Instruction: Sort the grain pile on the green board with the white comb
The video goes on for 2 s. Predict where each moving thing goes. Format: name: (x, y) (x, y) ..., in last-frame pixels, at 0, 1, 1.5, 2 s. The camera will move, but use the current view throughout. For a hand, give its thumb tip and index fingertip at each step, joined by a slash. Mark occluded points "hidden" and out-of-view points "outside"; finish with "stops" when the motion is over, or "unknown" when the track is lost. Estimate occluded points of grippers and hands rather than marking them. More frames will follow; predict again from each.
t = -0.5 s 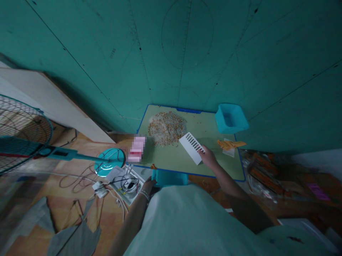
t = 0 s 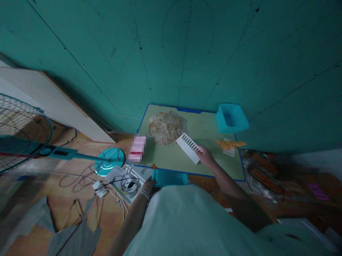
white slotted plastic comb: (190, 148) (182, 153) (179, 156) (178, 159)
right hand: (196, 151)/(193, 149) (190, 155)/(186, 153) (187, 159)/(183, 156) (186, 161)/(182, 160)

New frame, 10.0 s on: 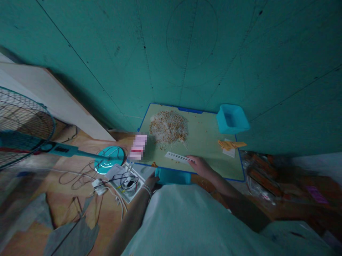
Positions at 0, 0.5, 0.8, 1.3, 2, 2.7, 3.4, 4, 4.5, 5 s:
white slotted plastic comb: (179, 158) (177, 165) (180, 162) (192, 163) (183, 165) (179, 148) (171, 149) (169, 154) (168, 157) (167, 161)
blue plastic tub: (173, 176) (174, 177) (174, 177) (175, 177) (174, 177) (171, 176) (166, 175) stops
left hand: (161, 178)/(160, 170) (162, 178)/(161, 168) (162, 178)/(161, 168) (163, 178)/(162, 168) (163, 179)/(162, 168) (159, 180)/(159, 171) (154, 180)/(154, 172) stops
right hand: (188, 161)/(183, 158) (186, 168)/(180, 165) (190, 166)/(185, 162) (200, 164)/(198, 162) (192, 166)/(189, 165) (187, 151)/(184, 149) (179, 151)/(175, 148) (178, 155)/(173, 153) (178, 157)/(173, 156) (179, 160)/(173, 160)

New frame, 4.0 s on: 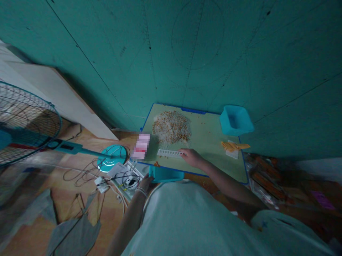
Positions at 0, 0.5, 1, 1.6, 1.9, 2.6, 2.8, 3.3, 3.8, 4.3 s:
white slotted plastic comb: (171, 154) (170, 157) (170, 161) (174, 164) (176, 167) (177, 148) (193, 138) (195, 142) (192, 145) (191, 147)
right hand: (180, 155)/(175, 153) (181, 157)/(175, 156) (181, 160)/(176, 160) (187, 165)/(181, 165) (187, 166)/(181, 166) (186, 151)/(183, 150) (200, 143)/(198, 141) (202, 146)/(200, 143) (201, 148)/(197, 145) (199, 150)/(196, 146)

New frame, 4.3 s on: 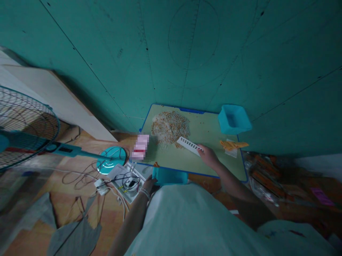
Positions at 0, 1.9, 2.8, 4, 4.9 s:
white slotted plastic comb: (190, 146) (183, 157) (196, 165) (184, 156) (177, 160)
right hand: (198, 149)/(195, 146) (192, 160)/(188, 156) (205, 167)/(204, 166) (191, 157)/(190, 155) (184, 160)/(183, 158)

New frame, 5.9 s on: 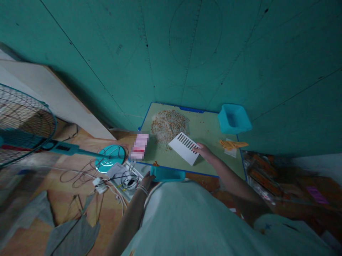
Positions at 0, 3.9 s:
white slotted plastic comb: (185, 148) (166, 158)
right hand: (192, 149)/(191, 148) (173, 158)/(172, 157)

